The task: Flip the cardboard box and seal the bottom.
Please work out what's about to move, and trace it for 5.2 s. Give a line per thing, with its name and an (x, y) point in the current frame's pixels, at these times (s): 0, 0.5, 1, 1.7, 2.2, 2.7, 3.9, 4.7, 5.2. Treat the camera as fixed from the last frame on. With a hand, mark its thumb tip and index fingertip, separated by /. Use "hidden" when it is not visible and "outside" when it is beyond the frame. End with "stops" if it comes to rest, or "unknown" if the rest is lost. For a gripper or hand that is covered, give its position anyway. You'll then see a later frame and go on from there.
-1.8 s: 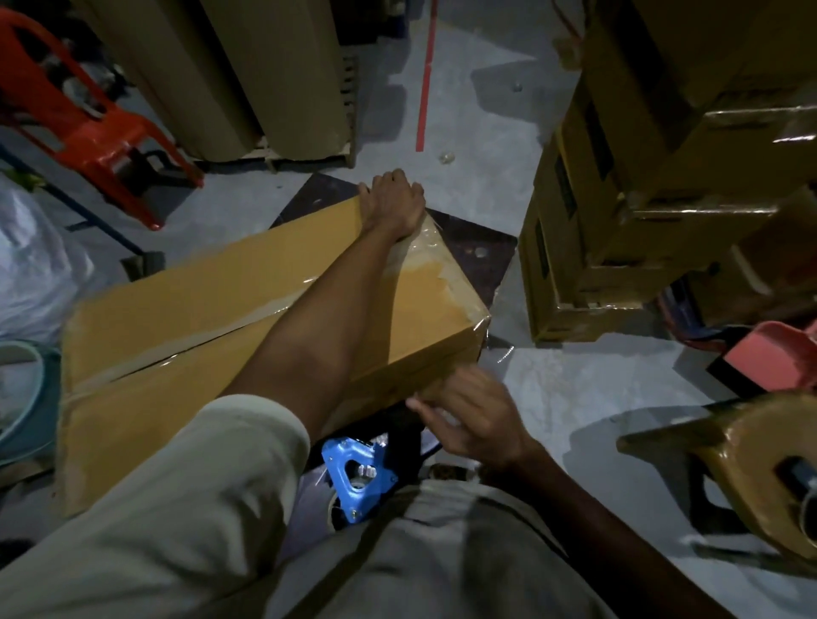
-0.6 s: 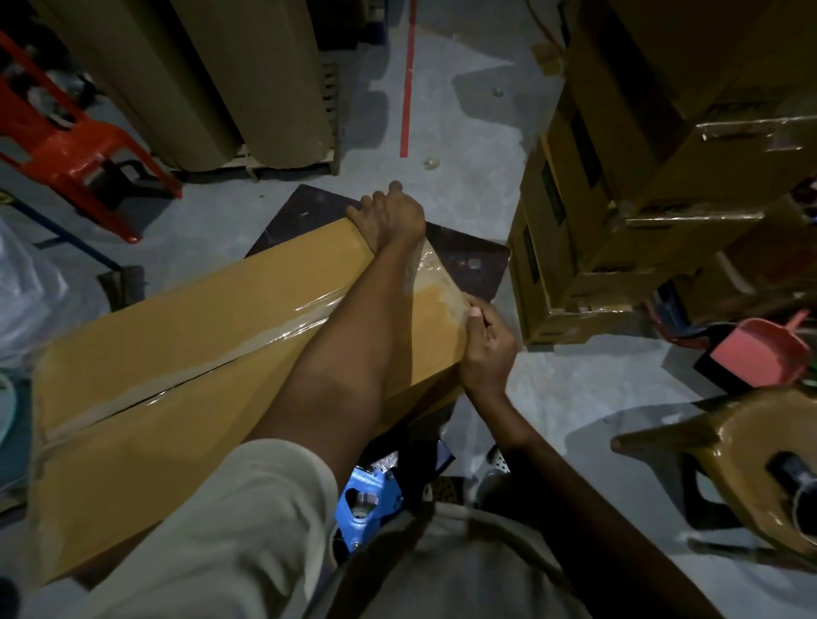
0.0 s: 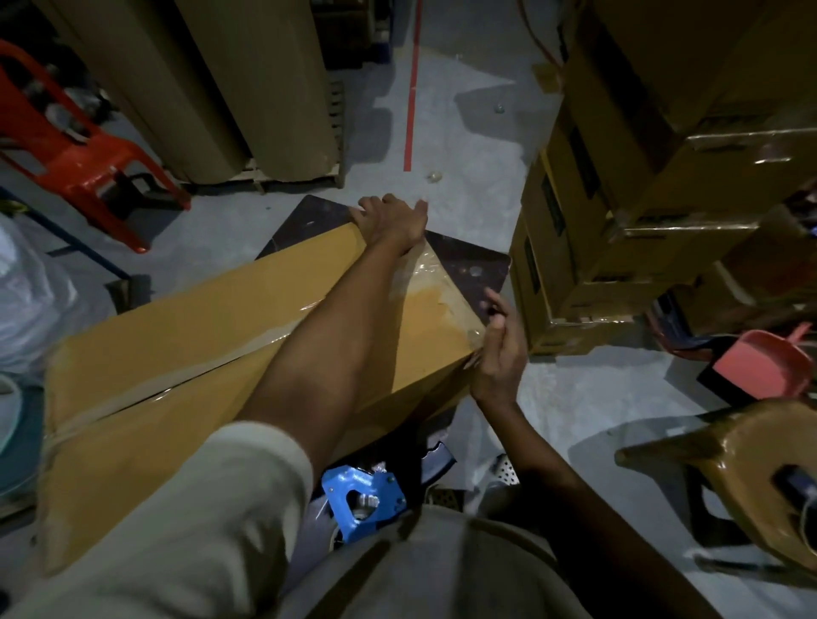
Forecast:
taped brown cardboard box: (249, 364) (293, 350) (317, 317) (375, 260) stops
blue tape dispenser with tape roll: (364, 500) (364, 500) (364, 500) (365, 509) (337, 536) (380, 510) (411, 447) (209, 427) (229, 405)
left hand: (420, 198)/(388, 204) (258, 352)/(226, 334) (190, 440)/(128, 465) (274, 565)/(293, 547) outside/(332, 590) (318, 572)/(335, 553) (148, 413)/(136, 427) (118, 293)/(107, 290) (146, 296)/(142, 291)
right hand: (501, 311)/(489, 293) (321, 394)/(328, 374) (368, 371)/(342, 358) (431, 508)/(403, 466) (379, 608)/(392, 604) (419, 598)/(439, 565) (449, 500)/(480, 517) (249, 501)/(286, 503) (258, 479)/(280, 490)

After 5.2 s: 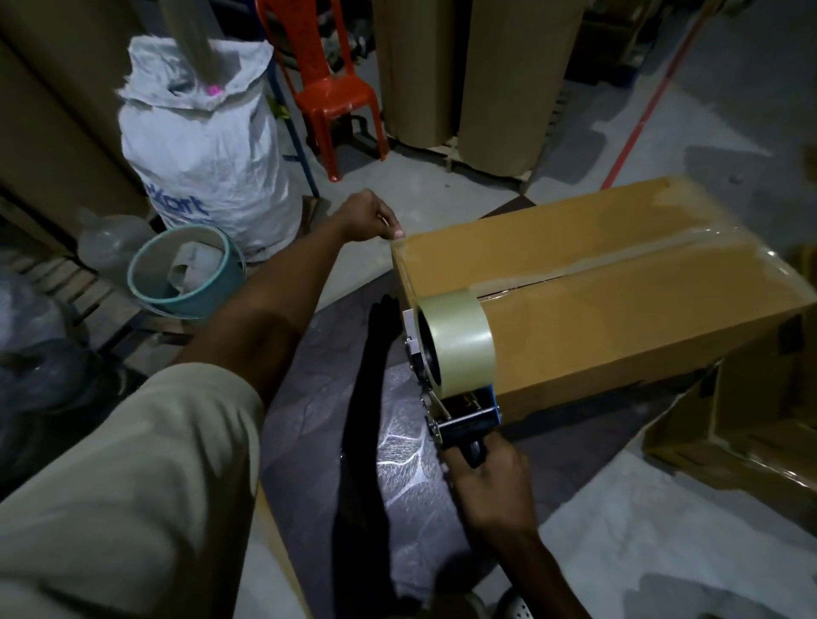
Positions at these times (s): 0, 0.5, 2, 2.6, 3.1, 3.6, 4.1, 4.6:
taped brown cardboard box: (597, 296) (604, 293) (592, 300) (588, 299) (588, 311) (588, 309) (585, 301) (581, 300)
blue tape dispenser with tape roll: (456, 370) (459, 361) (515, 452) (486, 515) (437, 511) (435, 529) stops
left hand: (397, 238)/(393, 232) (423, 234)/(423, 230) (416, 237)/(412, 235) (416, 236)/(409, 234) (410, 248)/(399, 233) (396, 253)/(394, 238) (398, 238)/(414, 238) (409, 259)/(392, 236)
right hand: (448, 446)/(465, 467) (451, 437)/(470, 465) (465, 560)/(493, 570) (486, 582)/(497, 602) (482, 569)/(494, 521) (425, 378)/(436, 356) (430, 379)/(421, 355) (427, 389)/(422, 395)

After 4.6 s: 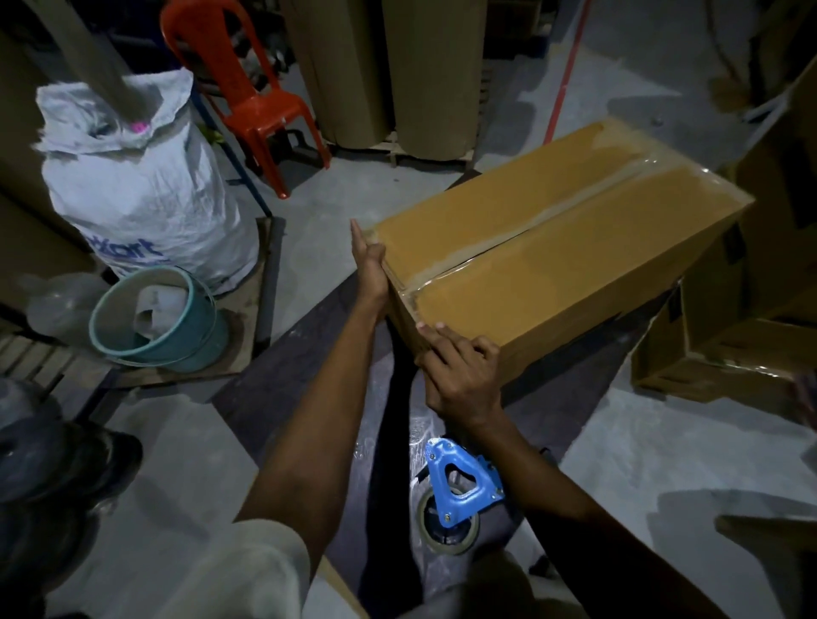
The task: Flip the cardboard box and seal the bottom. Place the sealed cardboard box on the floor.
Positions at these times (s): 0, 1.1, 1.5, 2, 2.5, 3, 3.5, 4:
taped brown cardboard box: (549, 245) (553, 244) (624, 249) (634, 254) (701, 278) outside outside outside
left hand: (381, 241)/(359, 225) (411, 265)/(416, 256) (544, 320)/(494, 299) (521, 297)/(487, 279) (613, 328)/(570, 295) outside outside outside
right hand: (427, 354)/(424, 361) (565, 361)/(622, 343) (679, 347)/(730, 353) (720, 330)/(756, 342) (815, 352)/outside outside outside outside

